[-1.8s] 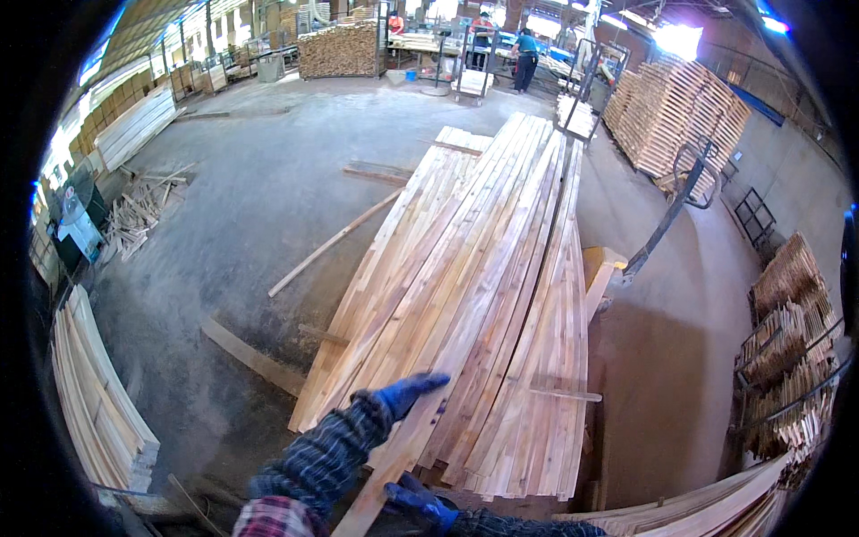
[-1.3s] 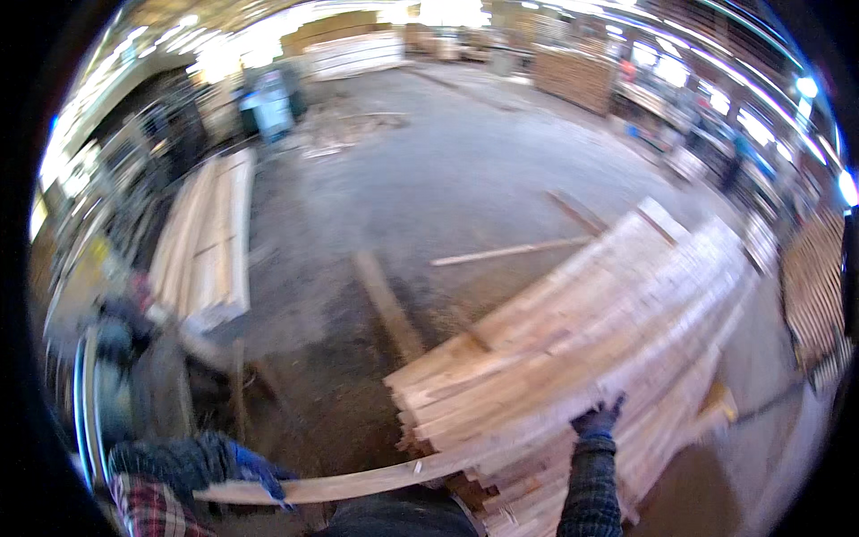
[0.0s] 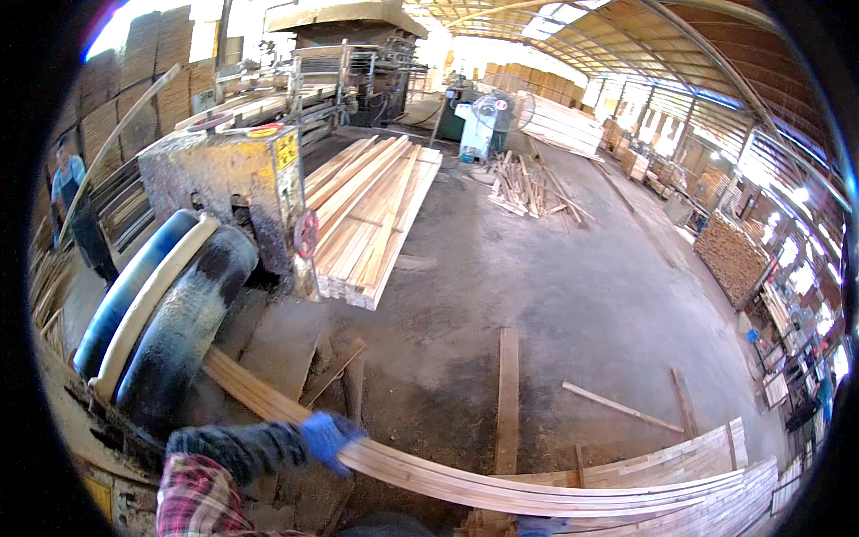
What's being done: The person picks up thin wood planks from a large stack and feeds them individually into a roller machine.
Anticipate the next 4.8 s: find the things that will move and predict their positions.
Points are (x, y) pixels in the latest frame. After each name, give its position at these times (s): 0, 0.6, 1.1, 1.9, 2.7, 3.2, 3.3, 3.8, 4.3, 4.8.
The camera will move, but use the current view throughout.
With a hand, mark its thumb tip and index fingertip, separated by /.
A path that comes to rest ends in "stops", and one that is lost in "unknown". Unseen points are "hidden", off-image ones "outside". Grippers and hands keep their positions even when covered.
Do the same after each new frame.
bundle of thin wood planks: (450, 483) (512, 485) (538, 488) (511, 448) (510, 509) (510, 509) (510, 509) hidden hidden hidden
left hand: (345, 468)/(363, 431) (420, 498)/(445, 459) (427, 503)/(455, 463) (350, 452)/(377, 415) outside outside outside outside outside outside
right hand: (583, 499)/(568, 478) (578, 518)/(565, 495) (536, 500)/(518, 484) outside outside outside outside outside stops

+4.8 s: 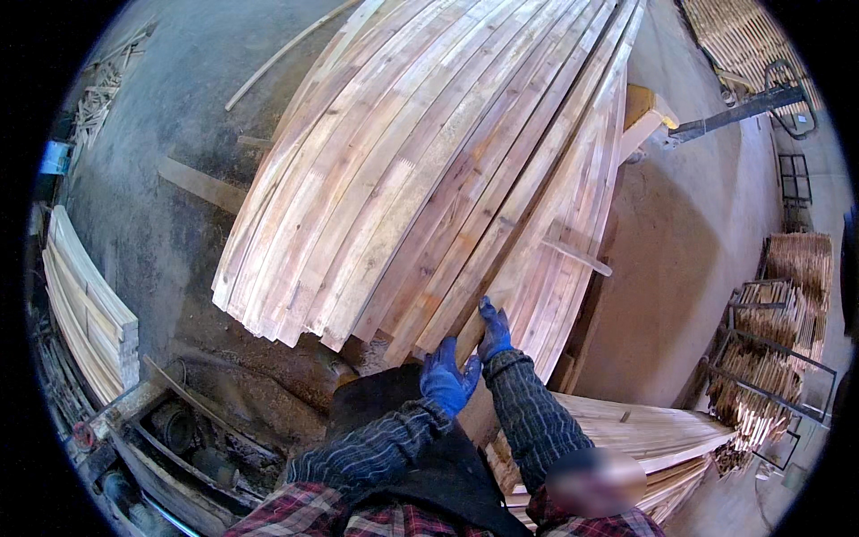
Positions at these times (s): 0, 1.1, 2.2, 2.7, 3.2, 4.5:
bundle of thin wood planks: (542, 215) (585, 206) (156, 478) (129, 454) (125, 441) (75, 380)
left hand: (476, 359)/(454, 342) (536, 259)/(491, 218) (187, 492)/(150, 451) (162, 473)/(126, 447) (174, 451)/(147, 419) (152, 390)/(112, 354)
right hand: (483, 300)/(484, 294) (396, 417)/(393, 385) (191, 254)/(182, 211) (97, 257)/(106, 236) (178, 392)/(165, 361) (192, 358)/(191, 361)

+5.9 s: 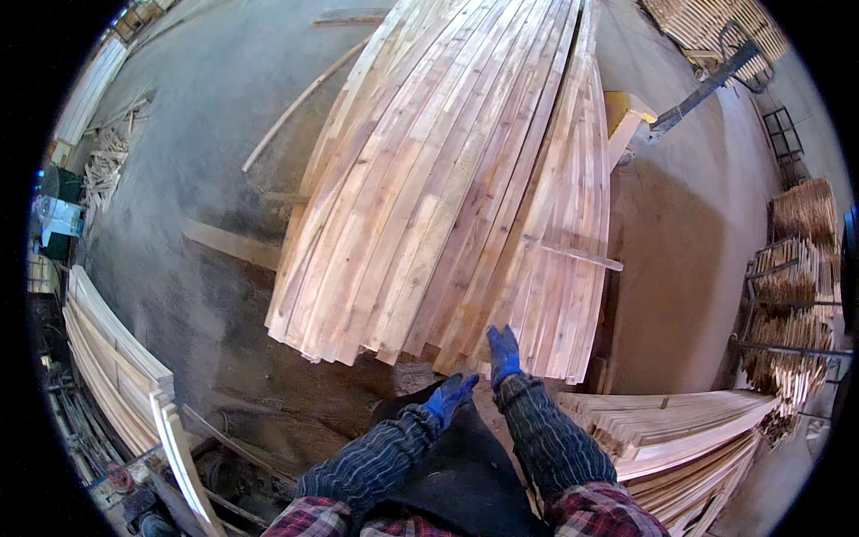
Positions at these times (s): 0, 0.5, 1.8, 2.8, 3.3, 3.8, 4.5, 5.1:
bundle of thin wood planks: (529, 222) (526, 209) (464, 258) (178, 513) (194, 485) (178, 423) (167, 404) (157, 390)
left hand: (471, 383)/(474, 376) (460, 338)/(468, 343) (356, 514)/(347, 481) (216, 509)/(176, 486) (235, 507)/(202, 482) (228, 462)/(192, 431) (216, 443)/(173, 412) (213, 490)/(175, 462)
right hand: (485, 326)/(500, 323) (480, 295)/(506, 286) (533, 187)/(497, 190) (130, 332)/(126, 302) (219, 394)/(216, 367) (243, 346)/(230, 343) (223, 385)/(222, 388) (365, 392)/(370, 376)

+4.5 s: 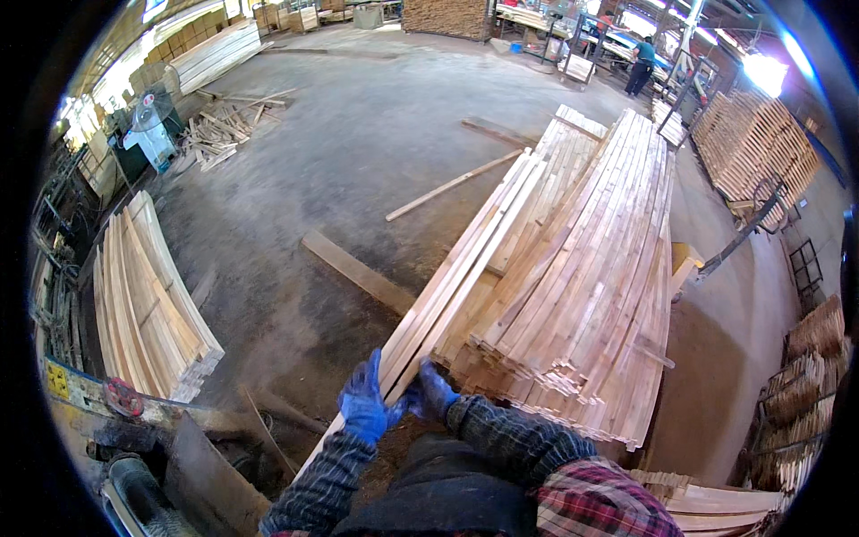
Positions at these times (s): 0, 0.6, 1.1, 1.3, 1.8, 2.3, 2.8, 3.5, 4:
bundle of thin wood planks: (416, 336) (370, 328) (359, 349) (372, 382) (372, 382) hidden hidden hidden hidden
left hand: (400, 406)/(370, 357) (320, 467)/(288, 419) (348, 407)/(324, 370) (461, 400)/(446, 365) (567, 415)/(554, 407) (570, 393)/(565, 394) (586, 398)/(580, 395) (638, 332)/(613, 324) (575, 440)/(549, 427)
right hand: (418, 361)/(395, 368) (530, 399)/(526, 395) (541, 416)/(537, 410) (556, 407)/(551, 406) (563, 399)/(560, 401) (593, 346)/(606, 346) (589, 355)/(599, 355) (612, 378)/(600, 379) (630, 301)/(620, 299)

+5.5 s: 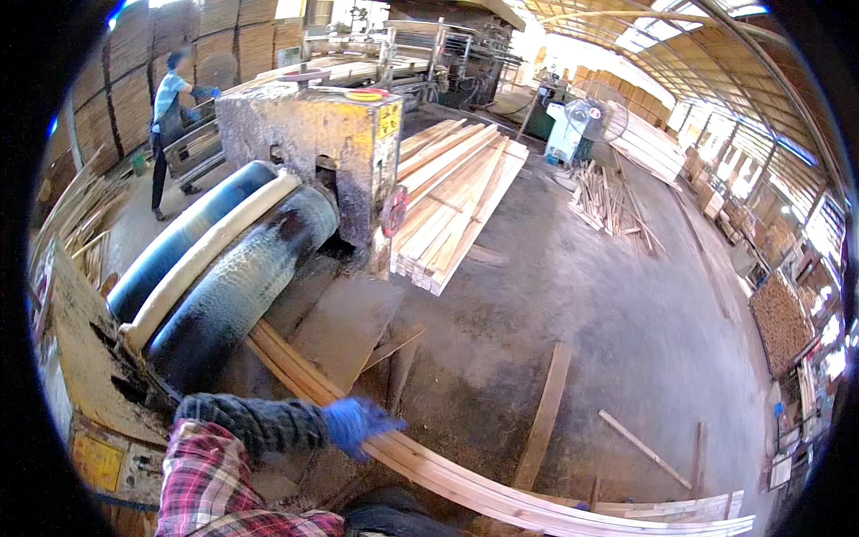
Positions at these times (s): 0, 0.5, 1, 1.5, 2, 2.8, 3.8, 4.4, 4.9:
bundle of thin wood planks: (436, 473) (528, 494) (573, 511) (581, 504) (556, 495) (531, 493) hidden hidden hidden
left hand: (371, 457)/(409, 424) (480, 502)/(513, 477) (404, 482)/(438, 446) (480, 500)/(524, 468) (399, 469)/(435, 434) outside outside outside outside
right hand: (609, 521)/(598, 496) outside/(545, 514) (578, 529)/(571, 507) (565, 514)/(559, 497) (539, 493)/(536, 484) outside outside outside outside

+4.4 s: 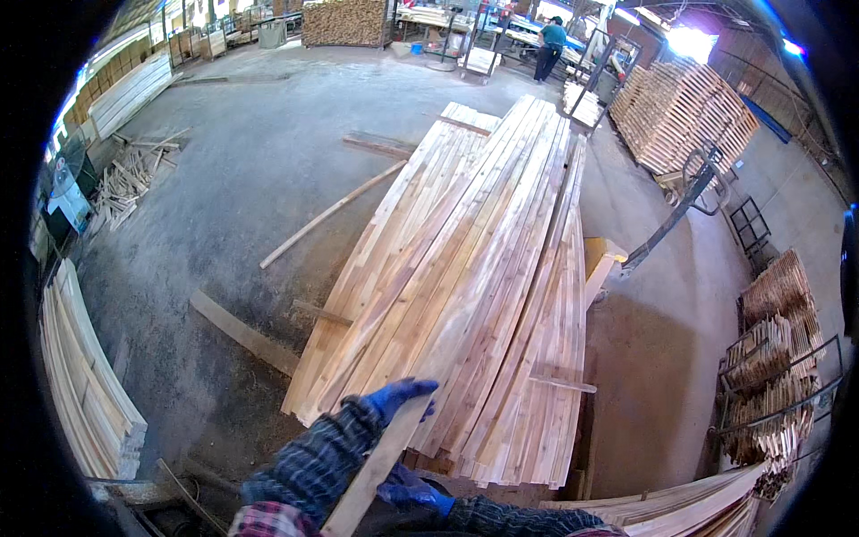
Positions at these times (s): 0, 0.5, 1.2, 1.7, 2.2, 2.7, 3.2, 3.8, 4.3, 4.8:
bundle of thin wood planks: (452, 329) (431, 352) (237, 511) (208, 527) (222, 472) (228, 451) (218, 436) (196, 430) (166, 460) (162, 484)
left hand: (433, 385)/(437, 391) outside outside/(203, 501) outside (229, 501)/(200, 467) outside/(186, 513) (230, 496)/(195, 454) outside/(160, 507) (199, 487)/(171, 459) (422, 470)/(418, 445)
right hand: (387, 475)/(381, 459) (467, 307)/(450, 308) (355, 352)/(307, 339) (266, 378)/(253, 375) (283, 420)/(263, 422) (255, 400)/(260, 399) (260, 456)/(263, 453) (406, 456)/(431, 447) (417, 440)/(443, 430) (436, 383)/(462, 380)

